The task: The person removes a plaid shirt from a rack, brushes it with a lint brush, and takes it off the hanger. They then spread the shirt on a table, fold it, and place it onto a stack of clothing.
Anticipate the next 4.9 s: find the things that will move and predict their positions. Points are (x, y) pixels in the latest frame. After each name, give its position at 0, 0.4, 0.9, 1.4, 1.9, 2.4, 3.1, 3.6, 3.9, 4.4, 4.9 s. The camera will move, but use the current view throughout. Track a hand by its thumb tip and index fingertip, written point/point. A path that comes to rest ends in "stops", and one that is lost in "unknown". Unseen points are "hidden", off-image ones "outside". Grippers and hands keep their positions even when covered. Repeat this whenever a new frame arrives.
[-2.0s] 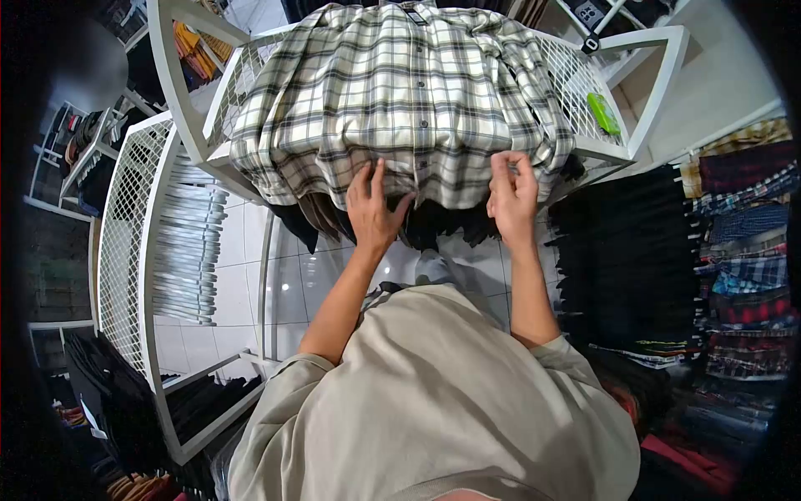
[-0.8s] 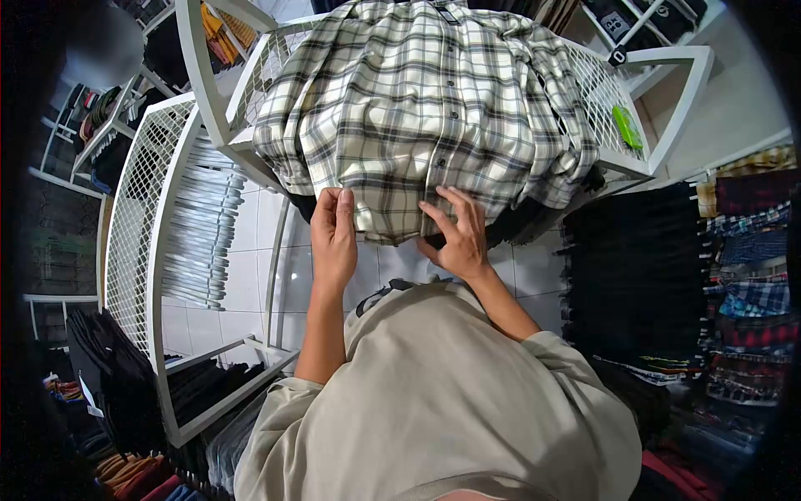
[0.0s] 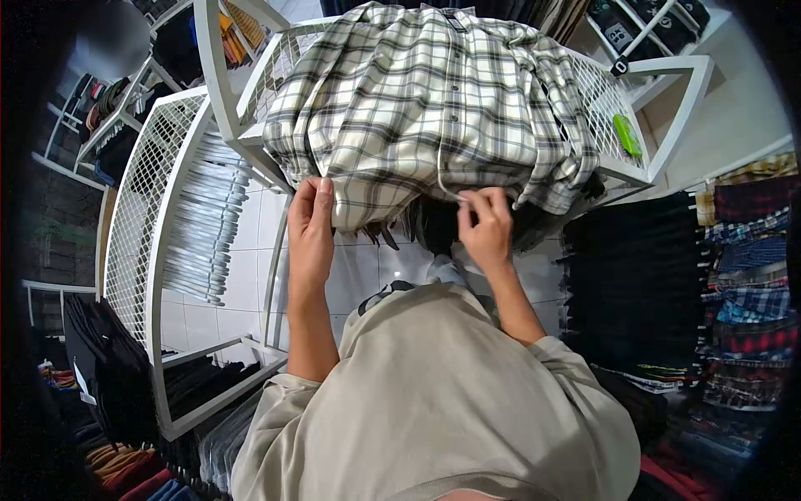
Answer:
cream and black plaid shirt: (432, 110) (432, 112) (433, 83) (429, 80) (427, 80) (428, 86) (429, 83) (435, 88) (437, 88) (431, 84) (430, 85)
white plastic hanger with red logo: hidden hidden hidden hidden hidden hidden hidden hidden (435, 38) (463, 65) (447, 79)
left hand: (322, 180)/(335, 189) (334, 48)/(334, 64) (337, 3)/outside (424, 87)/(405, 77) (398, 72)/(397, 58) (414, 72)/(398, 66) (423, 83)/(409, 77) (415, 73)/(397, 66) (437, 68)/(410, 64) (417, 94)/(415, 91) (376, 107)/(367, 78)
right hand: (467, 206)/(467, 195) (565, 82)/(570, 71) (512, 15)/outside (436, 78)/(436, 56) (458, 67)/(458, 58) (465, 62)/(461, 57) (442, 82)/(451, 84) (446, 99)/(457, 79) (451, 82)/(459, 70) (447, 92)/(464, 75) (499, 194)/(487, 165)

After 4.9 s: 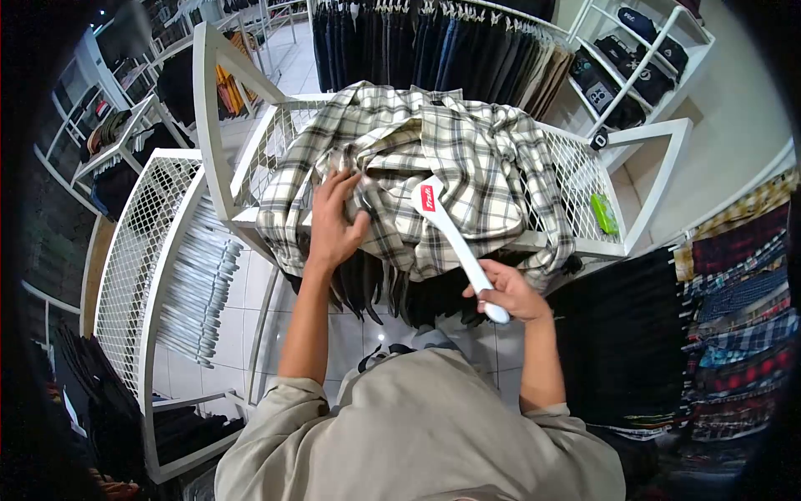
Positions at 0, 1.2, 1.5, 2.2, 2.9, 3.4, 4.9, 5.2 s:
cream and black plaid shirt: (416, 173) (409, 170) (409, 170) (409, 170) (409, 170) (409, 170) (444, 128) (452, 120)
white plastic hanger with red logo: (429, 200) (185, 409) (156, 401) (151, 382) (155, 378) hidden hidden hidden
left hand: (364, 210)/(356, 179) (238, 390)/(220, 390) (201, 398)/(204, 384) (181, 390)/(192, 375) (218, 397)/(237, 373) (319, 265)/(333, 254) (357, 37)/(352, 44) (314, 9)/(307, 13)
right hand: (476, 296)/(466, 265) (263, 385)/(265, 382) (203, 382)/(208, 384) (184, 371)/(194, 374) (243, 376)/(236, 362) (387, 261)/(384, 241) (501, 62)/(507, 67) (554, 47)/(555, 51)

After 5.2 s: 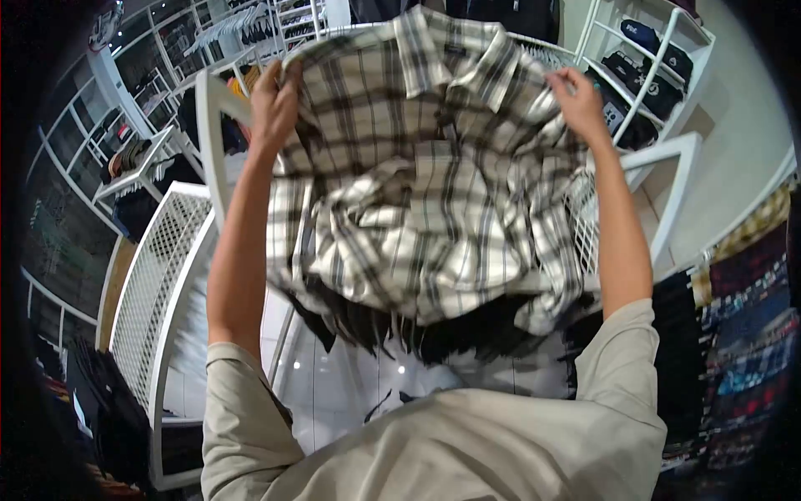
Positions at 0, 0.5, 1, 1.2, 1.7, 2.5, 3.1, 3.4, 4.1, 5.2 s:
cream and black plaid shirt: (428, 175) (301, 478) (283, 418) (276, 394) (323, 390) (249, 401) (295, 407) (275, 388) (267, 384) (423, 354)
left hand: (294, 61)/(291, 63) (99, 153)/(104, 143) (118, 324)/(124, 312) (152, 357)/(145, 345) (167, 325)/(165, 305) (159, 445)/(195, 457) (225, 386)/(242, 370) (170, 375)/(191, 352) (85, 311)/(99, 281) (204, 206)/(199, 191)
right hand: (547, 74)/(550, 78) (635, 56)/(636, 56) (436, 163)/(441, 148) (423, 177)/(433, 164) (488, 426)/(486, 413) (234, 336)/(230, 331) (245, 356)/(239, 344) (306, 390)/(298, 360) (427, 369)/(436, 360) (642, 268)/(635, 256)

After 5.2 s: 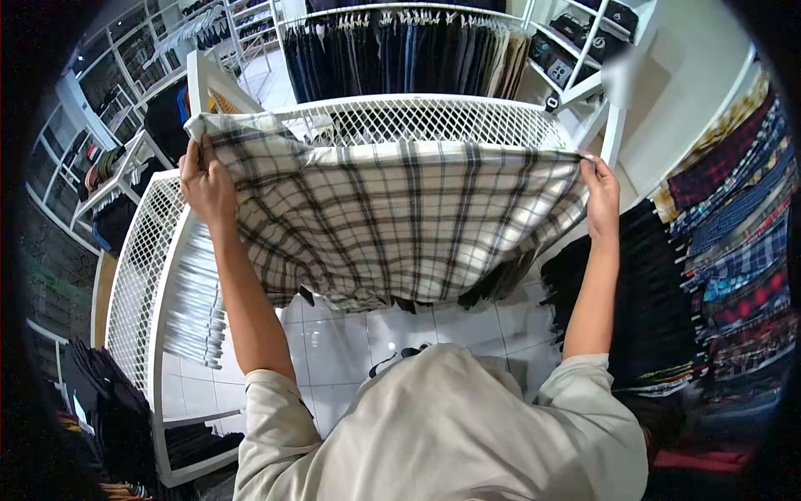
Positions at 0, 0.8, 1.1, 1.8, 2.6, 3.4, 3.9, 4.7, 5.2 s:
cream and black plaid shirt: (394, 219) (405, 67) (398, 111) (407, 144) (425, 180) (429, 164) (412, 164) (414, 145) (409, 164)
left hand: (204, 141)/(198, 133) (211, 15)/(204, 5) (311, 11)/(310, 4) (288, 79)/(287, 79) (488, 194)/(482, 180) (489, 131)/(485, 125) (484, 118)/(479, 114) (481, 97)/(483, 94) (506, 142)/(504, 126)
right hand: (583, 157)/(576, 151) (603, 56)/(605, 57) (527, 42)/(531, 46) (528, 100)/(527, 98) (541, 212)/(538, 207) (540, 129)/(538, 126) (515, 121)/(526, 126) (520, 124)/(527, 125) (518, 124)/(521, 121)

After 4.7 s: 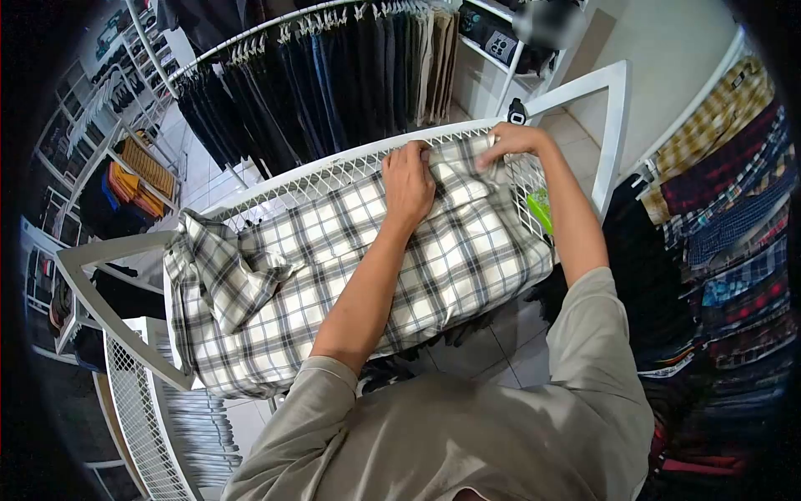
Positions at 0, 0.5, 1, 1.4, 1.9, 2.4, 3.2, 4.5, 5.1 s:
cream and black plaid shirt: (350, 266) (353, 277) (333, 300) (311, 326) (252, 326) (253, 334) (288, 317) (272, 333) (308, 313)
left hand: (423, 152)/(425, 147) (468, 198)/(460, 170) (358, 314)/(346, 285) (252, 358)/(237, 343) (210, 334)/(198, 325) (183, 322)/(189, 306) (209, 272)/(203, 277) (185, 280)/(175, 267) (260, 341)/(255, 322)
right hand: (482, 168)/(490, 162) (477, 164)/(480, 155) (442, 226)/(442, 209) (247, 266)/(254, 242) (181, 223)/(191, 211) (272, 322)/(282, 308) (373, 237)/(413, 200) (250, 326)/(251, 301) (391, 222)/(406, 196)

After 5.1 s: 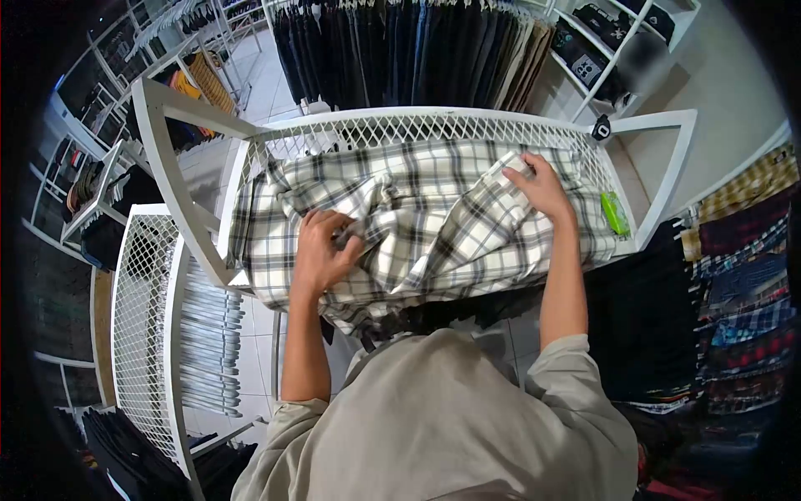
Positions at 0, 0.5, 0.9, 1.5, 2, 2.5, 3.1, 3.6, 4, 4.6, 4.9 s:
cream and black plaid shirt: (413, 225) (434, 225) (438, 222) (432, 226) (426, 223) (422, 223) (424, 217) (429, 186) (427, 207) (405, 207) (405, 207)
left hand: (352, 239)/(348, 222) (357, 174)/(342, 183) (342, 166)/(334, 176) (431, 197)/(414, 177) (326, 151)/(312, 146) (316, 152)/(306, 151) (298, 132)/(283, 143) (319, 66)/(299, 73) (373, 150)/(354, 130) (289, 260)/(273, 246) (284, 268)/(261, 254)
right hand: (504, 172)/(515, 158) (584, 162)/(586, 159) (614, 173)/(617, 166) (560, 172)/(568, 166) (535, 148)/(537, 143) (525, 143)/(528, 141) (550, 140)/(552, 140) (545, 83)/(555, 86) (513, 138)/(525, 127) (420, 252)/(418, 224) (343, 290)/(335, 260)

